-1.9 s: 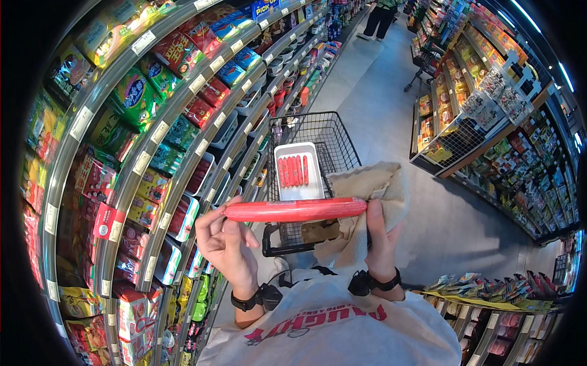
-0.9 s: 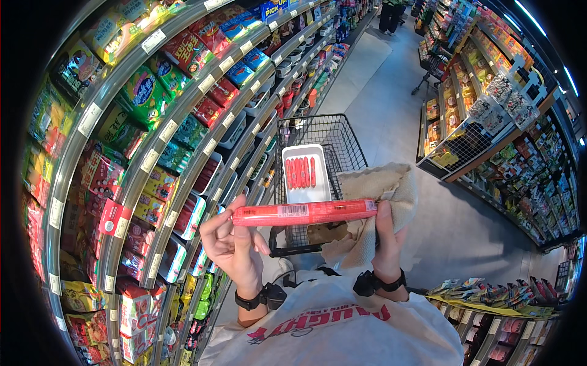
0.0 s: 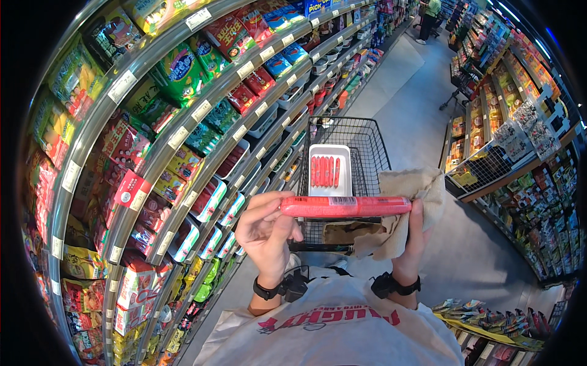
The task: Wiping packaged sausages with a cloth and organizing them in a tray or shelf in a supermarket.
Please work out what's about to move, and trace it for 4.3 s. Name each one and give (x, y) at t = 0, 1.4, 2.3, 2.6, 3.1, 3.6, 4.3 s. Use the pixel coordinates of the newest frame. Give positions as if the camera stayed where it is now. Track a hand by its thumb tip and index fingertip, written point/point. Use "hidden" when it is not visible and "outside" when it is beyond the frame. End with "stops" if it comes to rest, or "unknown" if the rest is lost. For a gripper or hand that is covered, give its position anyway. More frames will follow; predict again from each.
beige cloth: (408, 209) (407, 202) (399, 208) (399, 210) (404, 209) (408, 207) (396, 206)
left hand: (284, 216)/(273, 200) (293, 224)/(278, 203) (282, 212)/(276, 187) (278, 210)/(271, 188) (278, 215)/(267, 188) (287, 213)/(270, 185) (281, 220)/(257, 192)
right hand: (416, 206)/(416, 186) (424, 207)/(406, 188) (411, 210)/(407, 192) (407, 214)/(412, 192) (410, 214)/(409, 194) (414, 217)/(416, 195) (409, 206)/(402, 189)

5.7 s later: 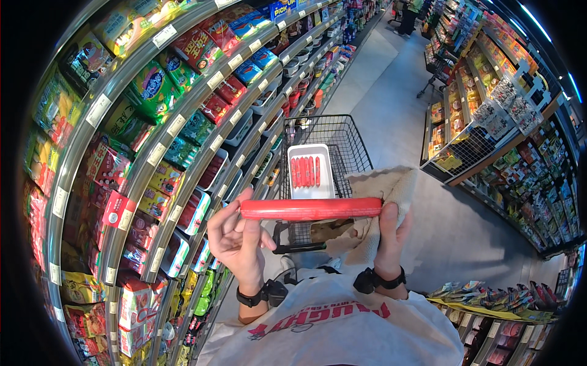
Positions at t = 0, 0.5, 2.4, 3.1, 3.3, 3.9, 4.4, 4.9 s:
beige cloth: (376, 206) (376, 207) (347, 203) (296, 215) (285, 221) (308, 218) (311, 192) (315, 187)
red packaged sausage: (311, 210) (311, 211) (291, 201) (281, 241) (283, 246) (283, 205) (310, 196) (309, 204)
left hand: (247, 218)/(229, 200) (249, 221)/(232, 202) (244, 196)/(250, 196) (281, 212)/(281, 201) (265, 219)/(266, 210) (216, 215)/(218, 216) (221, 229)/(227, 237) (233, 249)/(239, 257)
right hand: (383, 207)/(381, 186) (385, 208)/(382, 186) (337, 210)/(342, 200) (282, 230)/(279, 204) (269, 239)/(267, 217) (288, 210)/(294, 213) (308, 197)/(313, 193) (311, 189)/(318, 187)

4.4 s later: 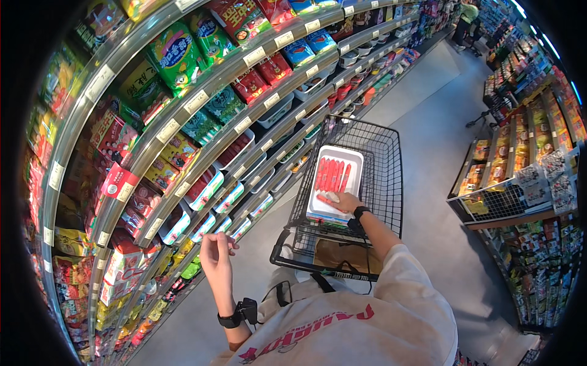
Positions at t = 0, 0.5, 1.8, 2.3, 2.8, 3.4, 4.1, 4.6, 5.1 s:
beige cloth: (334, 199) (339, 192) (306, 192) (296, 230) (291, 220) (284, 234) (312, 208) (308, 220) (325, 221)
red packaged sausage: (346, 178) (348, 177) (264, 197) (263, 210) (256, 208) (255, 209) (348, 192) (343, 204) (347, 211)
left hand: (221, 234)/(226, 242) (230, 253)/(234, 261) (238, 175)/(258, 180) (247, 182)/(255, 183) (238, 181)/(232, 195) (243, 182)/(244, 190) (305, 238)/(306, 210) (296, 231)/(296, 208) (294, 231)/(295, 207)
right hand: (329, 203)/(336, 199) (334, 194)/(342, 194) (304, 195)/(303, 192) (294, 198)/(285, 203) (290, 199)/(291, 201) (272, 230)/(272, 221) (320, 205)/(322, 186) (318, 215)/(322, 193) (340, 214)/(343, 196)

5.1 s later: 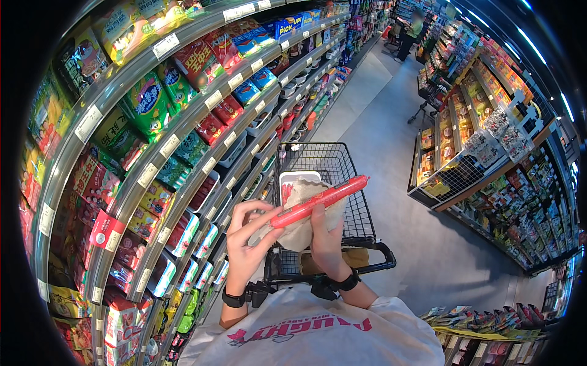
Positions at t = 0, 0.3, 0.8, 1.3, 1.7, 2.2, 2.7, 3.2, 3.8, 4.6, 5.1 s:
beige cloth: (305, 218) (326, 204) (349, 210) (318, 249) (308, 242) (297, 212) (307, 206) (306, 204) (294, 233) (281, 226) (286, 245)
red packaged sausage: (319, 202) (316, 205) (307, 212) (291, 232) (307, 254) (304, 220) (300, 224) stops
red packaged sausage: (301, 196) (301, 196) (301, 196) (301, 196) (301, 196) (301, 196) (303, 196) (291, 188) (249, 219) (241, 223) (246, 231)
left hand: (283, 232)/(279, 211) (277, 229)/(274, 208) (268, 227)/(265, 208) (275, 228)/(273, 217) (290, 249)/(291, 234) (257, 256)/(254, 247) (254, 270)/(253, 268) (247, 254)/(248, 252) (248, 216)/(245, 202) (228, 215)/(221, 213) (236, 218)/(227, 222)
right hand: (315, 207)/(312, 195) (346, 197)/(341, 186) (357, 195)/(350, 189) (308, 257)/(311, 247) (300, 256)/(294, 246) (296, 219)/(300, 211) (303, 209)/(310, 207) (296, 200)/(298, 202) (281, 241)/(279, 236) (294, 197)/(275, 204) (285, 226)/(271, 232)

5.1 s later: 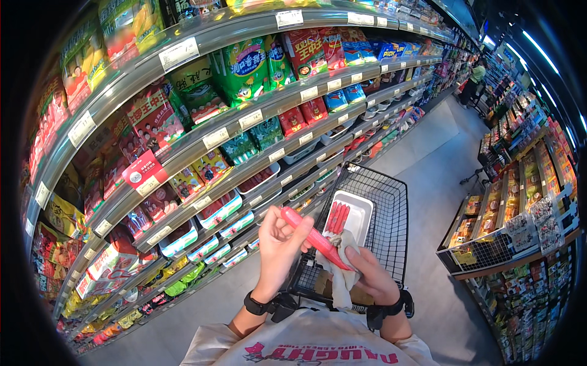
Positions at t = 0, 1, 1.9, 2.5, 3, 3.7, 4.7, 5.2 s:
beige cloth: (340, 265) (380, 242) (359, 216) (338, 237) (354, 225) (389, 239) (288, 253) (320, 219)
red packaged sausage: (316, 239) (387, 247) (357, 208) (335, 247) (335, 247) (335, 247) hidden hidden
red packaged sausage: (344, 218) (344, 218) (344, 218) (344, 218) (341, 201) (330, 227) (284, 235) (329, 226)
left hand: (306, 222)/(294, 222) (370, 269)/(367, 230) (336, 243)/(325, 218) (283, 263)/(275, 256) (301, 236)/(297, 224) (309, 212)/(303, 212) (279, 243)/(279, 225) (310, 251)/(303, 220)
right hand: (350, 248)/(330, 247) (406, 231)/(393, 225) (353, 215)/(353, 211) (335, 227)/(342, 230) (350, 220)/(347, 221) (415, 236)/(406, 221) (271, 259)/(275, 245) (350, 219)/(332, 210)

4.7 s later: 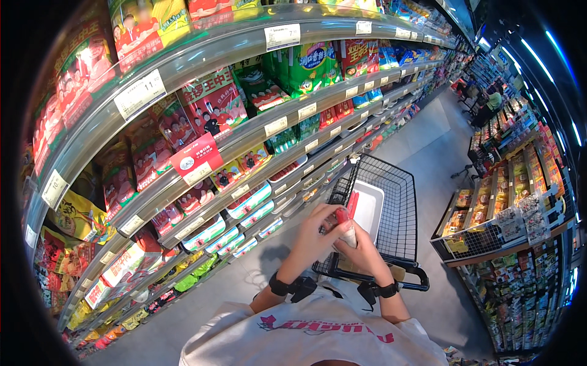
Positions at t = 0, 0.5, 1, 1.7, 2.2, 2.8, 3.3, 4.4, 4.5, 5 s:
beige cloth: (349, 236) (379, 205) (408, 210) (356, 220) (340, 220) (384, 197) (412, 217) (372, 247) (369, 247) (362, 258)
red packaged sausage: (343, 221) (382, 211) (387, 216) (350, 232) hidden hidden hidden hidden hidden hidden
red packaged sausage: (356, 204) (356, 204) (356, 204) (356, 204) (347, 206) (391, 184) (423, 202) (395, 224) (394, 222) (386, 219)
left hand: (346, 226)/(344, 211) (371, 232)/(359, 206) (386, 223)/(384, 215) (343, 235)/(335, 230) (326, 252)/(317, 249) (343, 229)/(339, 221) (394, 225)/(392, 210) (385, 219)/(386, 200) (386, 221)/(387, 203) (382, 196)/(385, 187)
right hand: (333, 243)/(335, 230) (405, 205)/(387, 198) (414, 196)/(407, 200) (353, 214)/(354, 218) (337, 212)/(340, 217) (383, 190)/(378, 191) (424, 202)/(409, 200) (372, 238)/(364, 234) (368, 241)/(360, 237) (361, 262)/(351, 241)

